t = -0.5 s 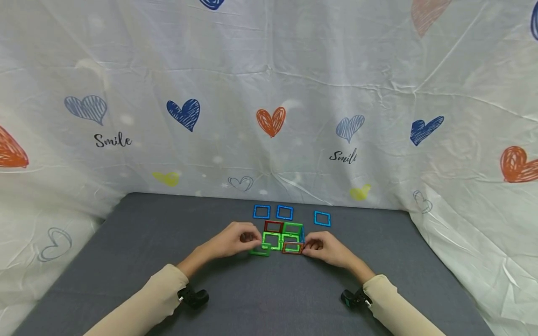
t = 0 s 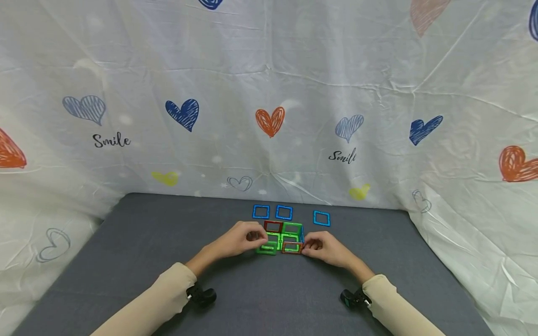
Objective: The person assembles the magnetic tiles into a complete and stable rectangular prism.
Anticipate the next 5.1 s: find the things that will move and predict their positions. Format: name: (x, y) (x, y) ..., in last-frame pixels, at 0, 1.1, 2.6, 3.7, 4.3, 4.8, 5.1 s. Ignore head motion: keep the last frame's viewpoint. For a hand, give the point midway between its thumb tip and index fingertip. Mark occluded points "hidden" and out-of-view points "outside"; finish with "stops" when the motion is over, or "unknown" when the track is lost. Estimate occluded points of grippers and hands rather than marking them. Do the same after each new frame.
left hand: (265, 243) (263, 246) (265, 245) (255, 242) (234, 236) (242, 224) (248, 218)

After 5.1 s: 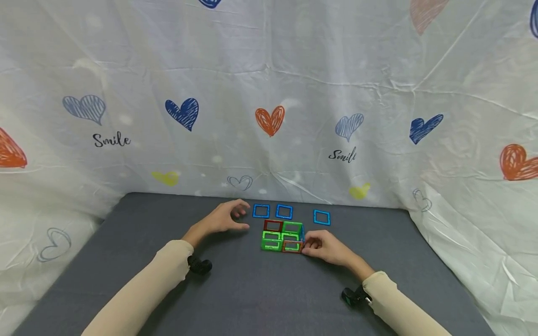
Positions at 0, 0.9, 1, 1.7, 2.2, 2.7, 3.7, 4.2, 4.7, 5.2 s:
blue and orange square magnetic tile: (261, 211) (261, 211) (261, 211) (259, 213) (246, 212) (230, 214) (218, 223) (218, 224) (223, 229) (228, 231)
left hand: (248, 218) (260, 217) (259, 217) (256, 218) (242, 219) (225, 221) (212, 222) (211, 223) (218, 227) (224, 229)

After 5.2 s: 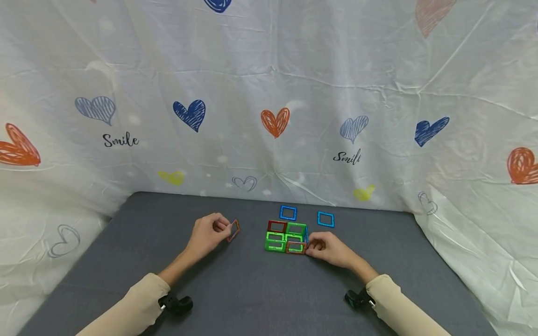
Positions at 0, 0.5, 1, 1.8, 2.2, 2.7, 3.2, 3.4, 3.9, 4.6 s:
blue and orange square magnetic tile: (233, 231) (238, 233) (244, 233) (258, 234) (260, 234) (263, 234) (264, 235) stops
left hand: (228, 229) (233, 231) (241, 230) (256, 230) (259, 230) (262, 231) (264, 231) stops

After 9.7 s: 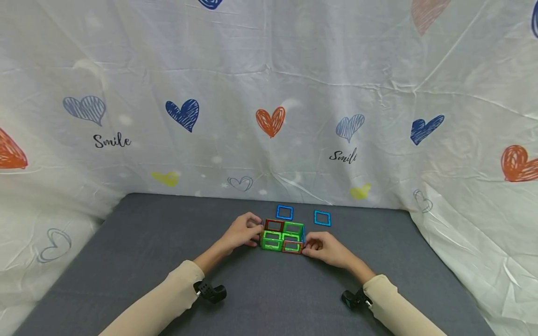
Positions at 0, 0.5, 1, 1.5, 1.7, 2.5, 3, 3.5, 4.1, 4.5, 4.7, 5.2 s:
light blue square magnetic tile: (322, 218) (322, 218) (322, 218) (322, 218) (322, 218) (322, 218) (323, 218) (325, 223) (319, 223) (310, 223) (307, 224) (297, 228)
left hand: (260, 226) (261, 229) (261, 232) (262, 241) stops
right hand: (301, 252) (301, 252) (304, 246) (321, 227) (323, 225) (322, 223) (325, 225) (326, 230) (320, 232) (312, 233) (308, 235) (298, 238)

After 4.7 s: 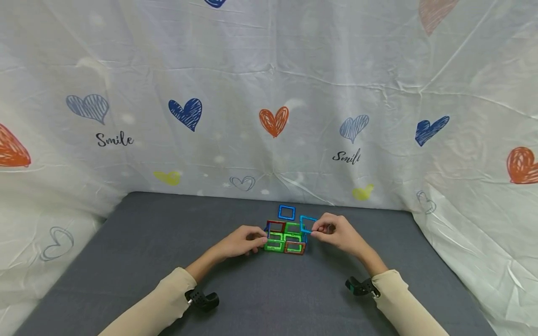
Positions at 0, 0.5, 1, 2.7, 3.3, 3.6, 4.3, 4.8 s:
light blue square magnetic tile: (309, 225) (300, 229) (296, 232) hidden (296, 233) stops
right hand: (311, 235) (301, 239) (296, 241) unknown

